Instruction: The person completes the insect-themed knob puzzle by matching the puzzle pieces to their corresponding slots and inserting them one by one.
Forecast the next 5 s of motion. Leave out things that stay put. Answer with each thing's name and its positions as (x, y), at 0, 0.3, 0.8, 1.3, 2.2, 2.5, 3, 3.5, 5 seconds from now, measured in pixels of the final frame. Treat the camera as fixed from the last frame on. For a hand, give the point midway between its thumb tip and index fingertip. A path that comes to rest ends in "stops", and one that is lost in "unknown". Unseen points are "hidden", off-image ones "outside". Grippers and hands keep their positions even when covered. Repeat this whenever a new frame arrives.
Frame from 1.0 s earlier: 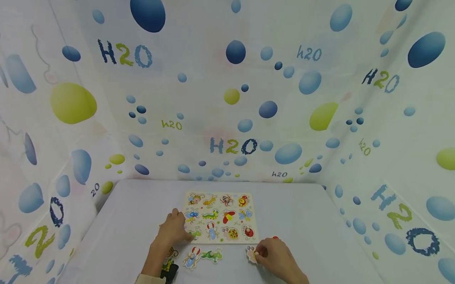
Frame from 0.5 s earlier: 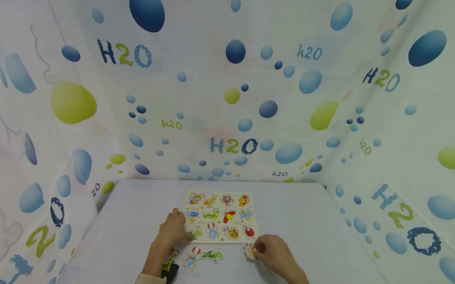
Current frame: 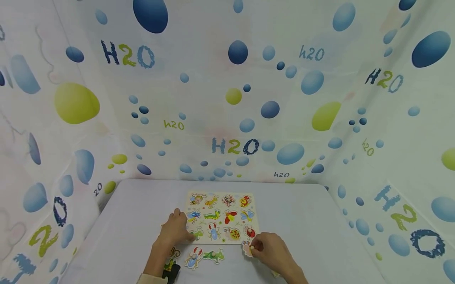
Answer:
snail puzzle piece: (247, 248) (245, 248) (242, 245) (239, 242) (231, 236) (230, 235) (229, 234) (228, 234) (233, 233)
right hand: (247, 251) (245, 249) (242, 246) (237, 243) (230, 235) (229, 233) (227, 233) (227, 233) (242, 236)

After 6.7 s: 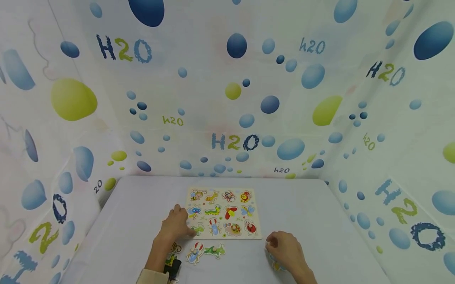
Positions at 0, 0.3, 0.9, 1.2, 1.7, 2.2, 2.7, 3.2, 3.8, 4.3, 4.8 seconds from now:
blue dragonfly puzzle piece: (275, 263) (275, 263) (275, 263) (274, 259) (274, 259) (275, 257) (272, 251) (268, 246) (263, 242) (260, 238) (259, 236)
right hand: (262, 245) (267, 250) (272, 258) (273, 263) (273, 262) (274, 260) (270, 254) (266, 249) (261, 245) (257, 241) (256, 240)

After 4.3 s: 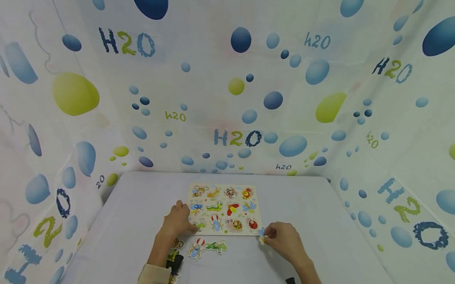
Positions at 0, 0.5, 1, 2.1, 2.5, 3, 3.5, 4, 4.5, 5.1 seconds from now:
blue dragonfly puzzle piece: (262, 235) (261, 233) (259, 228) (253, 222) (251, 219) (250, 218) (249, 215) (248, 213) (247, 211) (247, 209)
right hand: (259, 238) (258, 236) (258, 232) (252, 222) (250, 221) (248, 218) (249, 216) (248, 214) (247, 212) (245, 210)

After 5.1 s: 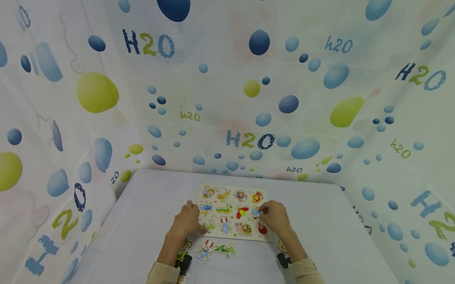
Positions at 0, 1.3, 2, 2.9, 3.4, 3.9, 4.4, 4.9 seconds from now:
yellow and red butterfly puzzle piece: (282, 246) (282, 246) (282, 246) (282, 246) (282, 246) (288, 242) (288, 242) (285, 237)
right hand: (255, 214) (254, 213) (257, 213) (266, 221) (273, 227) (279, 236) stops

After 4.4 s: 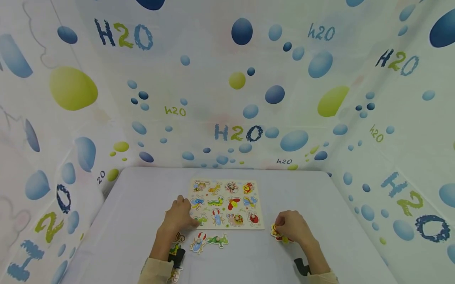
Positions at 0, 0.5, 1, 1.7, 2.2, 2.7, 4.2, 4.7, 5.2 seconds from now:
yellow and red butterfly puzzle piece: (277, 232) (274, 228) (271, 225) (266, 218) (264, 214) (261, 209) (252, 196) (251, 194) (248, 192)
right hand: (271, 227) (269, 225) (266, 222) (260, 214) (258, 211) (256, 207) (248, 195) (248, 193) (247, 191)

